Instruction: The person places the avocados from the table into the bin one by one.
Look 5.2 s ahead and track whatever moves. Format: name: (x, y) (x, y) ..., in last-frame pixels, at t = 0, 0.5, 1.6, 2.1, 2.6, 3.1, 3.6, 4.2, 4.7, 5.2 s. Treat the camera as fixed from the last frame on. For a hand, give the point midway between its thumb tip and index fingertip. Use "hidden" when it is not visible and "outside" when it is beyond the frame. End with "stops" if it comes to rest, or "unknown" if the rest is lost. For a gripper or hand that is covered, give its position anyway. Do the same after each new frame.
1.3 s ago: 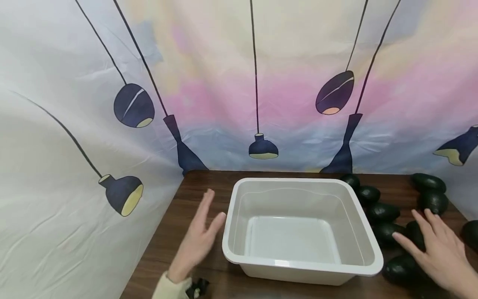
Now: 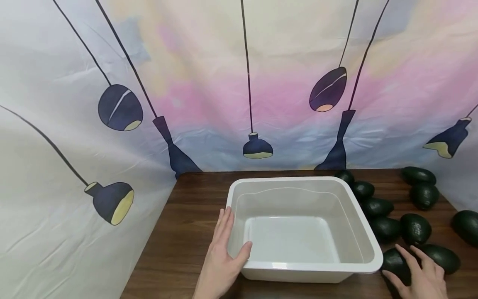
dark green avocado: (397, 265) (401, 267) (426, 243) (427, 231) (411, 228) (386, 226) (362, 227) (349, 232) (345, 236) (305, 233)
right hand: (388, 258) (393, 258) (437, 241) (439, 228) (425, 223) (392, 220) (363, 226) (347, 228) (337, 232) (349, 233)

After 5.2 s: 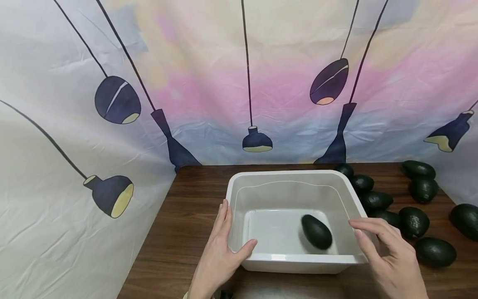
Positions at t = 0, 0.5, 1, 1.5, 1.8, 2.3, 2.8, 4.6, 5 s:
dark green avocado: (435, 252) (435, 252) (435, 252) (435, 252) (435, 252) (436, 249) (439, 249) hidden (438, 225)
right hand: (348, 227) (363, 226) (399, 223) (446, 230) (453, 234) (442, 240) (435, 245) unknown

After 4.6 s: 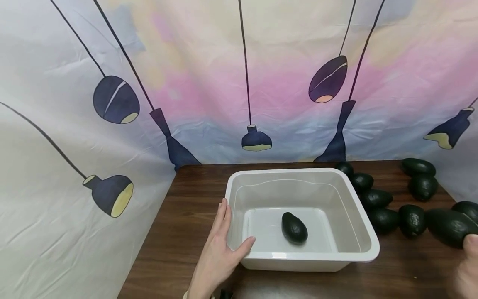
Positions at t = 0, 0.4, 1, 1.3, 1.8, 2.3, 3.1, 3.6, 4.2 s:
dark green avocado: hidden (433, 223) (393, 225) (376, 225) (361, 224) (321, 231) stops

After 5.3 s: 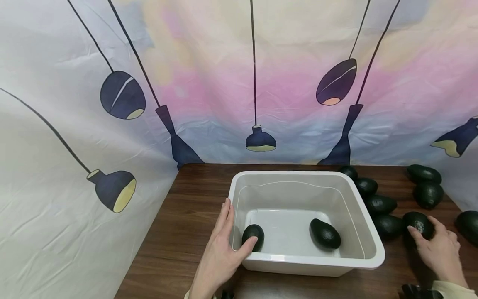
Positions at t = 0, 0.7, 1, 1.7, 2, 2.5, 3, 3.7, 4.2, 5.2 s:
dark green avocado: (418, 226) (420, 229) (429, 228) (449, 204) (447, 198) (410, 195) (384, 198) (369, 198) (310, 227) (310, 227)
right hand: (421, 222) (423, 227) (436, 225) (462, 203) (461, 197) (415, 194) (386, 195) (367, 198) (354, 203) (389, 193)

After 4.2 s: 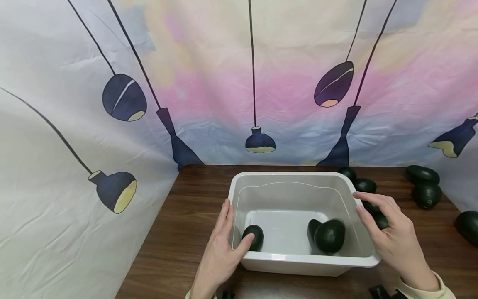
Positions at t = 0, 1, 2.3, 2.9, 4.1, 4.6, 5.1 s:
dark green avocado: (382, 222) (382, 222) (388, 225) (392, 223) (450, 182) (441, 177) (432, 176)
right hand: (352, 202) (386, 192) (381, 216) (386, 221) (451, 182) (444, 175) (436, 172)

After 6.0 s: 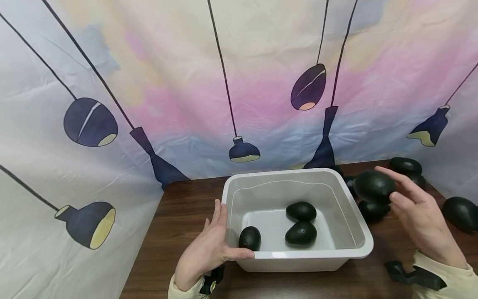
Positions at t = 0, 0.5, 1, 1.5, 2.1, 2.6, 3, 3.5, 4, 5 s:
dark green avocado: (375, 187) (344, 208) (295, 246) stops
dark green avocado: (373, 210) (373, 210) (373, 210) (373, 210) (371, 207) (370, 207) (371, 207) (371, 206) (374, 199) (384, 178)
right hand: (377, 181) (341, 205) (345, 195) (375, 180) (365, 194) (364, 202) (367, 203) (368, 202) (372, 193) (385, 174)

